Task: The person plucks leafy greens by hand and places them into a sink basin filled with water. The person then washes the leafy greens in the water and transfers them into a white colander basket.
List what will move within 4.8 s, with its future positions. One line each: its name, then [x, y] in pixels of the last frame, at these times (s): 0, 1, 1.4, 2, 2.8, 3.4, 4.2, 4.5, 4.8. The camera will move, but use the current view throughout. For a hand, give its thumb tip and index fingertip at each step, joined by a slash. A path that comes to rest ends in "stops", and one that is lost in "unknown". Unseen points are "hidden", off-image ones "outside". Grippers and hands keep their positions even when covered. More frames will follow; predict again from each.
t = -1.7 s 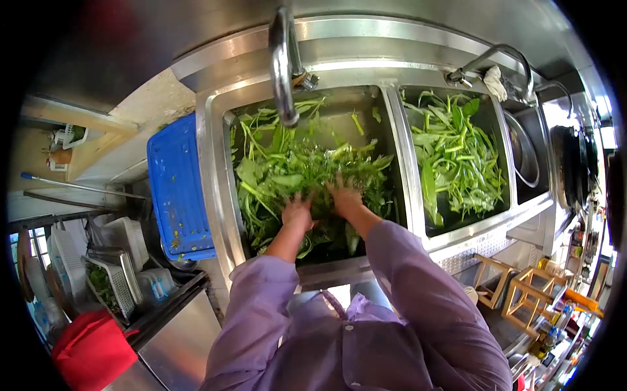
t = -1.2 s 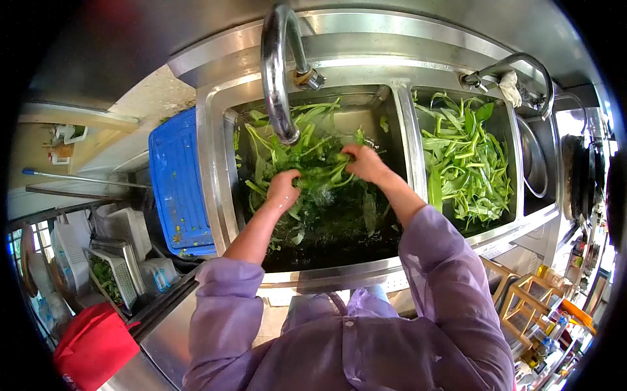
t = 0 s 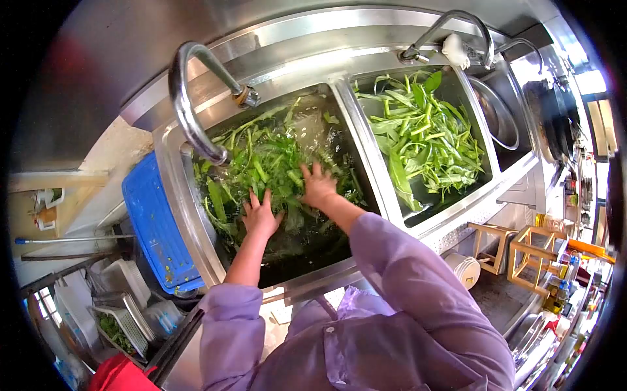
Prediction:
leafy greens: [279, 176] [280, 219] [256, 209] [264, 195] [275, 175] [265, 192] [275, 192] [300, 244] [394, 261]
left hand: [280, 214]/[266, 188] [396, 341]/[397, 336] [362, 326]/[364, 308] [254, 211]/[251, 205] [274, 207]/[272, 195] [253, 214]/[251, 206] [269, 212]/[269, 198] [272, 222]/[272, 202] [300, 218]/[295, 194]
right hand: [302, 199]/[302, 161] [357, 89]/[363, 80] [290, 194]/[301, 159] [311, 185]/[312, 176] [313, 196]/[312, 185] [316, 187]/[314, 166] [318, 191]/[307, 177] [317, 198]/[301, 174] [329, 195]/[315, 162]

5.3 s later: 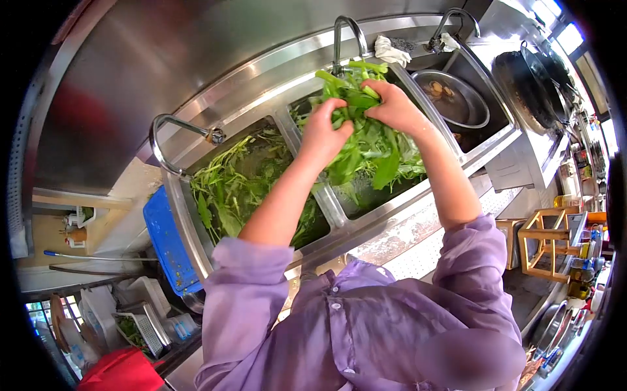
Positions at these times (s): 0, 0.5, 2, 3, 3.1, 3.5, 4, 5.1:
leafy greens: [361, 122] [362, 140] [261, 196] [262, 200] [255, 197] [266, 165] [370, 131] [371, 138]
left hand: [351, 123]/[342, 103] [256, 216]/[251, 208] [230, 224]/[226, 216] [224, 211]/[218, 200] [218, 211]/[208, 196] [232, 177]/[216, 156] [355, 165]/[338, 131] [229, 202]/[239, 204]
right hand: [368, 111]/[362, 88] [352, 143]/[361, 120] [244, 195]/[255, 188] [252, 193]/[251, 179] [243, 194]/[242, 177] [256, 163]/[256, 136] [391, 127]/[388, 112] [238, 219]/[247, 200]

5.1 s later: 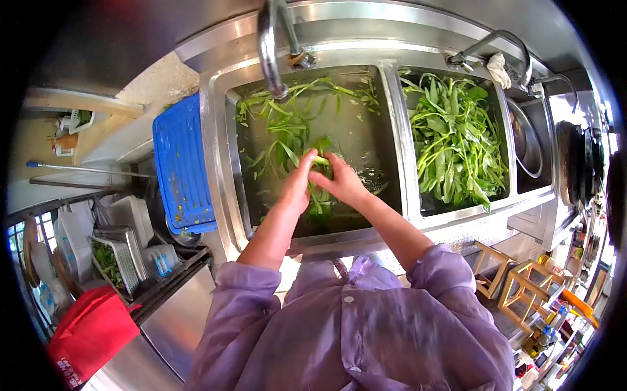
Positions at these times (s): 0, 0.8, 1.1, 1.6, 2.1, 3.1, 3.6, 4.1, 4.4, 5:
left hand: [313, 153]/[318, 157] [304, 145]/[297, 136] [295, 98]/[281, 85] [304, 173]/[296, 155] [323, 152]/[319, 131] [291, 193]/[273, 185] [293, 209]/[291, 201] [297, 190]/[280, 185] [316, 177]/[317, 180] [352, 175]/[347, 161]
right hand: [313, 178]/[326, 154] [431, 121]/[431, 108] [315, 99]/[321, 78] [316, 163]/[317, 154] [333, 149]/[334, 137] [346, 172]/[360, 156] [332, 217]/[333, 213] [371, 193]/[377, 174] [338, 210]/[342, 202] [442, 146]/[456, 136]

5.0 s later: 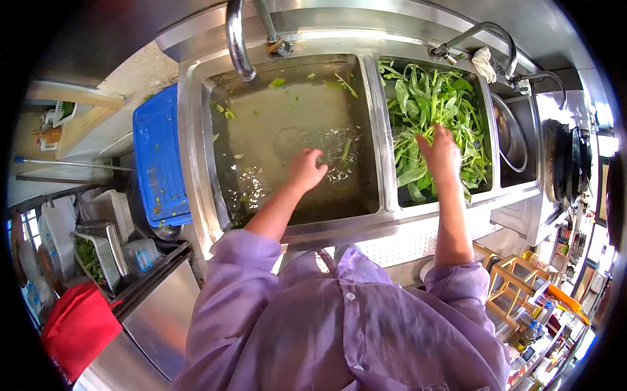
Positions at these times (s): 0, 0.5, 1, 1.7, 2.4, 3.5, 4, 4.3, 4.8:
round metal drain stopper: [292, 144] [292, 144] [292, 144] [292, 144] [290, 144] [264, 150] [284, 156] [260, 147] [244, 171]
left hand: [327, 164]/[323, 150] [317, 197]/[316, 198] [324, 161]/[319, 152] [200, 179]/[197, 175] [216, 200]/[215, 196] [213, 198]/[212, 195] [235, 197]/[234, 192] [242, 197]/[246, 195] [238, 161]/[256, 155]
right hand: [421, 134]/[436, 125] [345, 182]/[345, 178] [358, 141]/[361, 129] [322, 110]/[326, 108] [289, 150]/[295, 146] [269, 141]/[268, 150] [286, 156]/[296, 147] [260, 150]/[271, 143] [258, 179]/[255, 155]

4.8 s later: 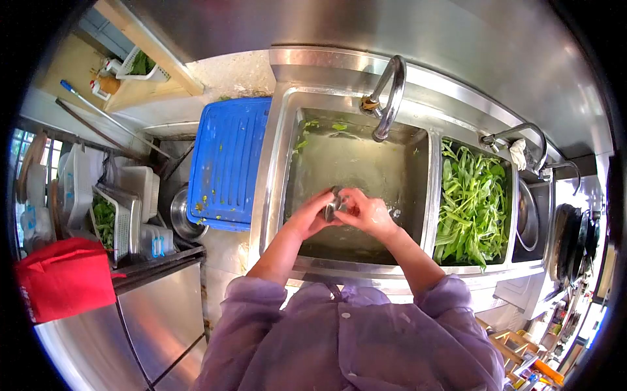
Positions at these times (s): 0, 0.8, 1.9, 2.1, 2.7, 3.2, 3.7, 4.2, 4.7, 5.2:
leafy greens: [471, 203] [471, 203] [471, 202] [455, 199] [482, 199] [467, 199] [478, 199] [460, 196] [512, 198] [483, 190]
round metal drain stopper: [334, 203] [297, 102] hidden hidden hidden hidden hidden hidden hidden [345, 103]
left hand: [331, 194]/[341, 193] [302, 108]/[295, 88] [463, 220]/[463, 189] [439, 213]/[436, 191] [474, 193]/[475, 188] [457, 246]/[460, 216] [466, 211]/[467, 201] [444, 207]/[443, 198] [513, 200]/[514, 186] [483, 227]/[481, 222]
right hand: [342, 214]/[346, 193] [436, 240]/[442, 234] [486, 209]/[497, 189] [467, 223]/[471, 205] [495, 209]/[499, 195] [467, 241]/[469, 220] [489, 220]/[493, 205] [471, 212]/[472, 204] [531, 203]/[535, 189] [472, 213]/[472, 200]

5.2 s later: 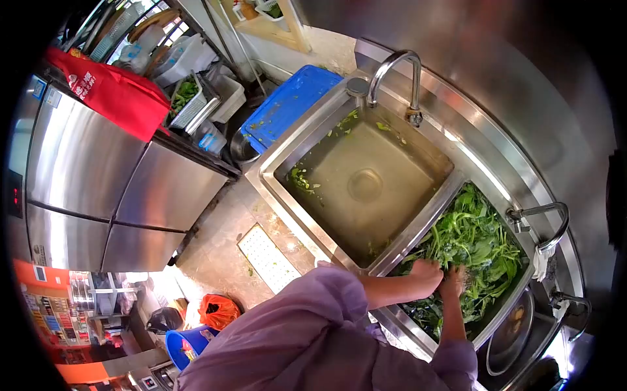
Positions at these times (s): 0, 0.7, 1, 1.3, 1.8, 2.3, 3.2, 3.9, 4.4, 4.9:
leafy greens: [465, 254] [460, 261] [455, 259] [457, 258] [437, 252] stops
white colander basket of greens: [186, 100] [186, 100] [186, 100] [186, 100] [186, 100] [186, 100] [187, 97] [215, 106] [188, 91] [212, 138]
left hand: [427, 283]/[430, 277] [392, 273]/[396, 264] [349, 254]/[352, 244] [272, 247]/[273, 237] [189, 221]/[189, 214] [176, 236]/[174, 231] [171, 176]/[172, 177] [201, 147]/[203, 140] [177, 125]/[184, 115] [193, 163]/[200, 153]
right hand: [443, 277]/[454, 266] [481, 293]/[488, 280] [457, 279]/[474, 262] [456, 285]/[460, 273] [361, 186]/[369, 166] [204, 131]/[208, 124] [203, 103]/[205, 104] [240, 118]/[239, 122] [196, 128]/[198, 130] [223, 203]/[225, 203]

